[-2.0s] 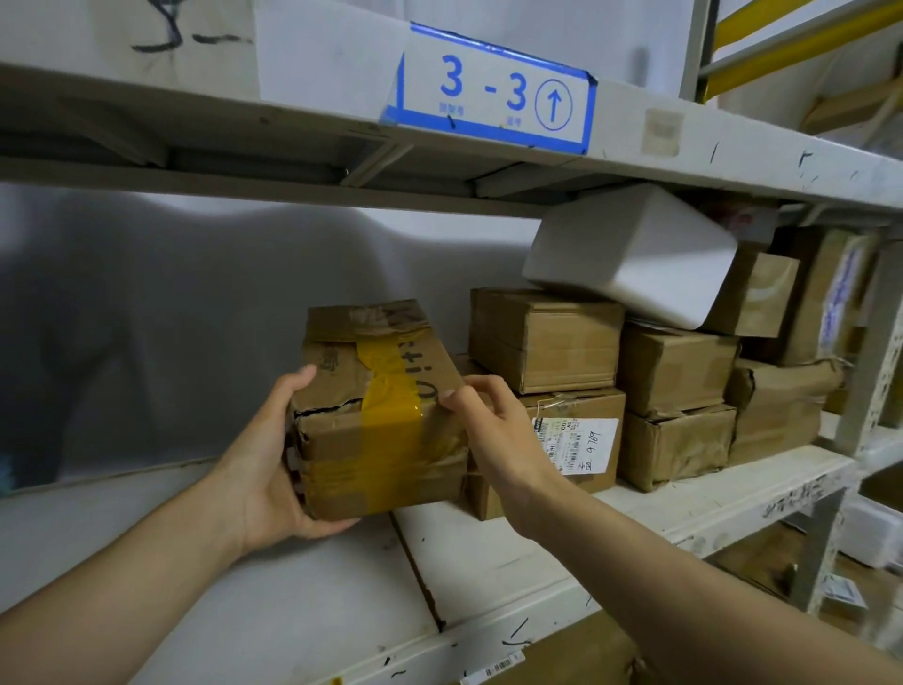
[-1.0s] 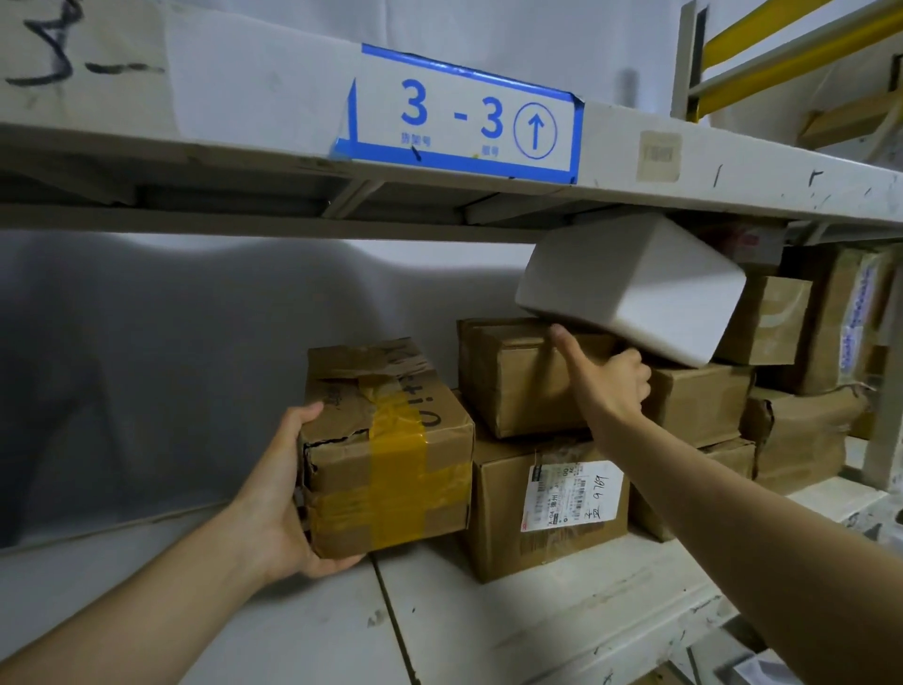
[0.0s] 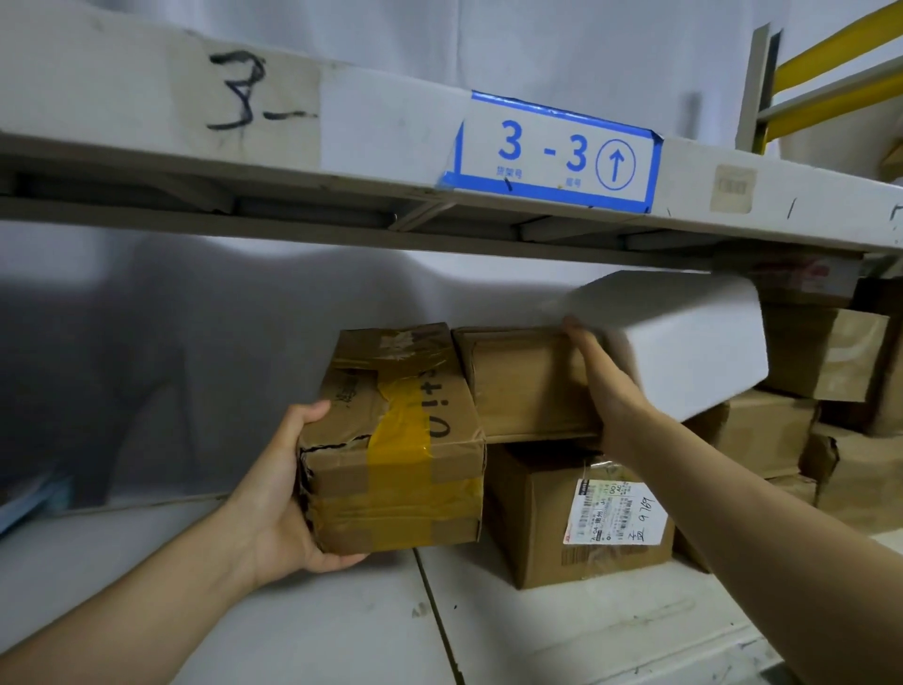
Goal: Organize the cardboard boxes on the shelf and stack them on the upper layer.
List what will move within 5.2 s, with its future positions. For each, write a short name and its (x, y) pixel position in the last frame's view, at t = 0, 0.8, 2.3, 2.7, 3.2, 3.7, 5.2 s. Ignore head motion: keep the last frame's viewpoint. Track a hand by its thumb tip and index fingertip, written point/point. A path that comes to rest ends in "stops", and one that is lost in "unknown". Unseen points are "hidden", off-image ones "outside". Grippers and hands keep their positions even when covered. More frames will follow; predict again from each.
cardboard box with yellow tape: (394, 441) (312, 535) hidden hidden outside outside outside
plain brown cardboard box: (528, 383) (525, 425) hidden hidden outside outside outside
left hand: (339, 409)/(365, 452) (207, 514)/(281, 563) unknown
right hand: (559, 317)/(578, 350) (587, 362)/(561, 392) unknown

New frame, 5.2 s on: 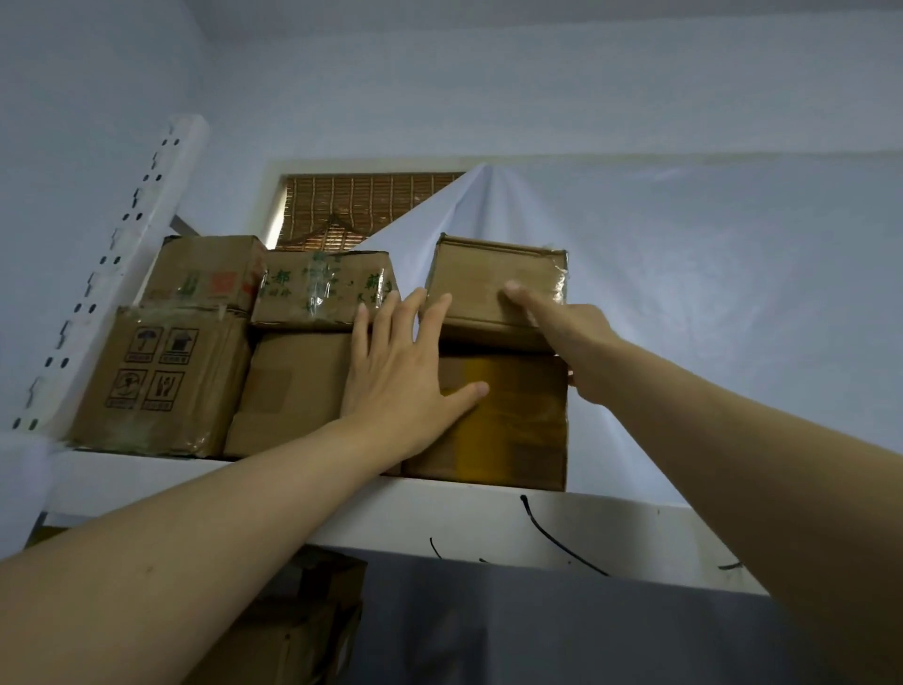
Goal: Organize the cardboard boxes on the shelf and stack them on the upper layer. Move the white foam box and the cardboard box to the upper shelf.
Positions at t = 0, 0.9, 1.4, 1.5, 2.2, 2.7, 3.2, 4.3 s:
cardboard box with yellow tape: (494, 419) (509, 419) (522, 420) stops
plain brown cardboard box: (497, 292) (482, 308) (482, 308) (482, 308) hidden hidden hidden hidden
left hand: (488, 373)/(444, 283) (495, 371)/(454, 313) outside/(783, 538) outside outside outside outside outside
right hand: (501, 275)/(533, 320) (501, 362)/(549, 347) (839, 534)/(823, 454) outside outside outside outside outside

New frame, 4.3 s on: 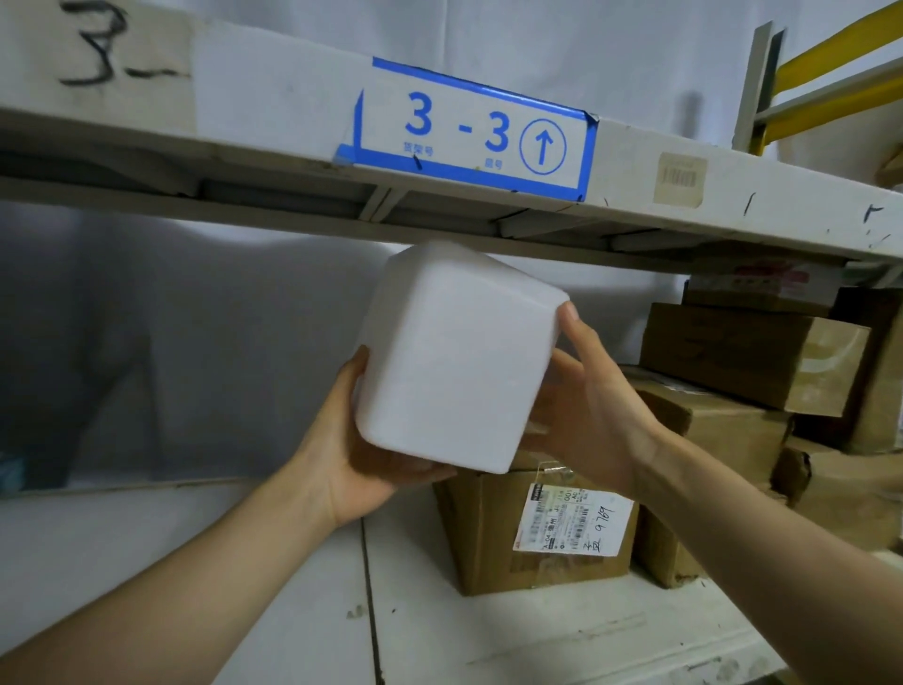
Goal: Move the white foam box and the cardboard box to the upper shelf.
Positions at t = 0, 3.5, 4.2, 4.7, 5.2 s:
white foam box: (459, 356) (246, 512) hidden outside outside
left hand: (387, 347)/(433, 366) (135, 463)/(242, 469) unknown
right hand: (566, 310)/(498, 341) (245, 522)/(298, 363) unknown

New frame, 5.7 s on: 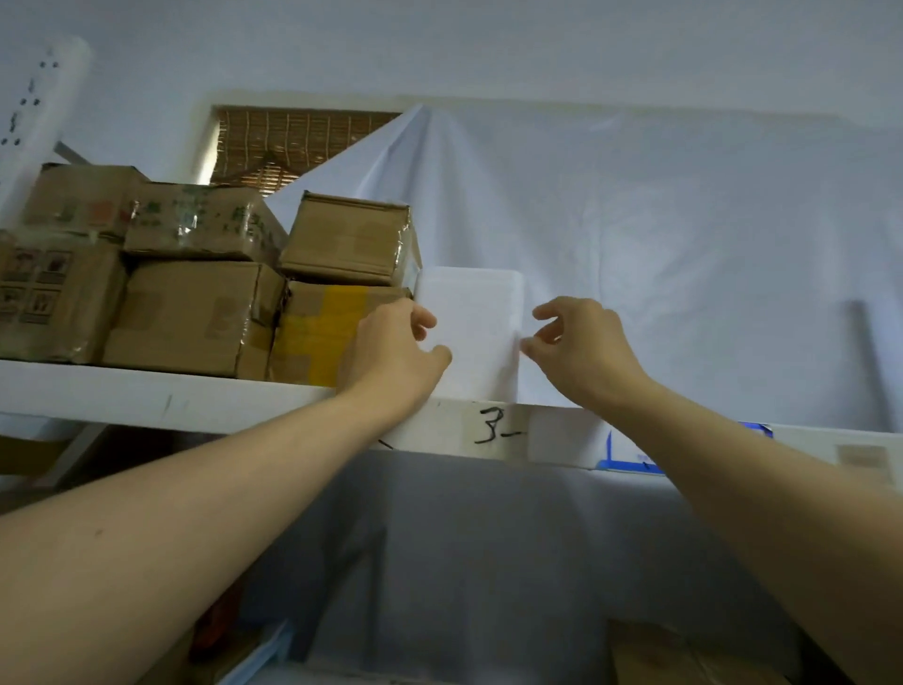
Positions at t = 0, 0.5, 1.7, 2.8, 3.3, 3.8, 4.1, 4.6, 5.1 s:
large cardboard box with white shipping label: (691, 657) (691, 657) outside outside outside (876, 250) (689, 213) (545, 173) (487, 222)
left hand: (448, 339)/(433, 314) (627, 665)/(612, 648) (676, 671)/outside unknown
right hand: (525, 337)/(535, 313) (832, 647)/(827, 628) outside unknown

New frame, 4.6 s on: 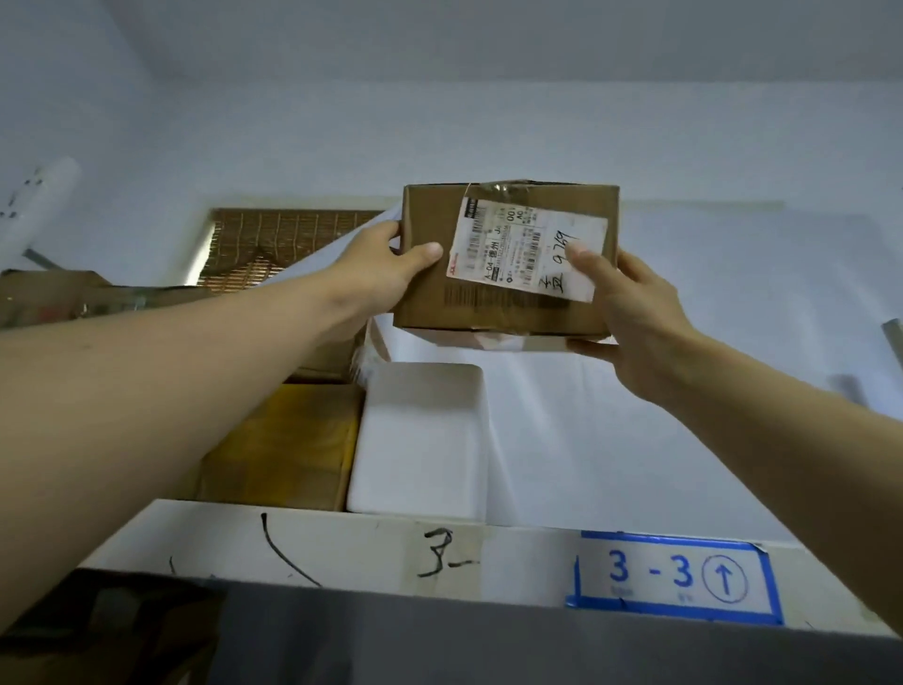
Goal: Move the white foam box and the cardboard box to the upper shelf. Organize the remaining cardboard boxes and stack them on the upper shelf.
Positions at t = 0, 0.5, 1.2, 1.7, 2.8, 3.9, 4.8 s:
large cardboard box with white shipping label: (508, 264) (460, 309) (446, 307) (417, 342) stops
left hand: (436, 245)/(427, 236) (390, 305)/(376, 271) (395, 330)/(371, 298) (485, 369)/(447, 344) outside outside outside
right hand: (569, 242)/(579, 242) (484, 342)/(502, 307) (495, 372)/(494, 338) (622, 415)/(604, 367) outside outside outside

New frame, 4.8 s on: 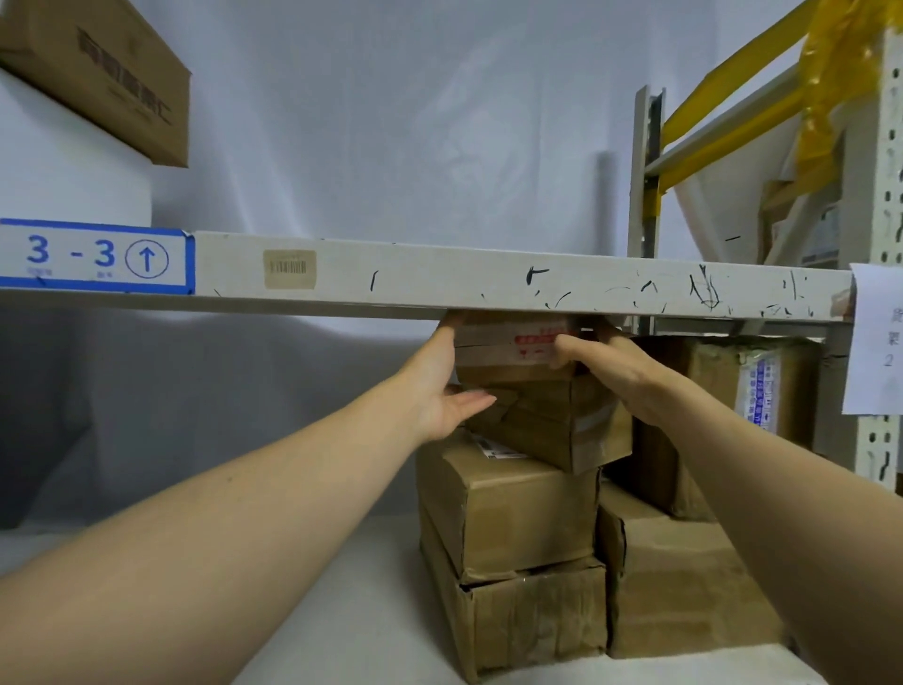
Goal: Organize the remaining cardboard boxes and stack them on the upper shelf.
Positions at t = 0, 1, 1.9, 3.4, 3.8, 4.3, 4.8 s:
small box with red and white tape: (514, 349) (421, 420) (216, 533) outside outside outside (171, 46)
long brown box with clear tape: (562, 421) (536, 408) (456, 473) (141, 151) (153, 163) (19, 128) (26, 131)
left hand: (473, 315)/(462, 354) (384, 393)/(407, 415) (176, 475)/(204, 492) outside outside outside (129, 163)/(82, 97)
right hand: (543, 359)/(548, 358) (518, 389)/(617, 358) (483, 480)/(580, 358) (58, 99)/(229, 86) (118, 92)/(214, 88) outside outside

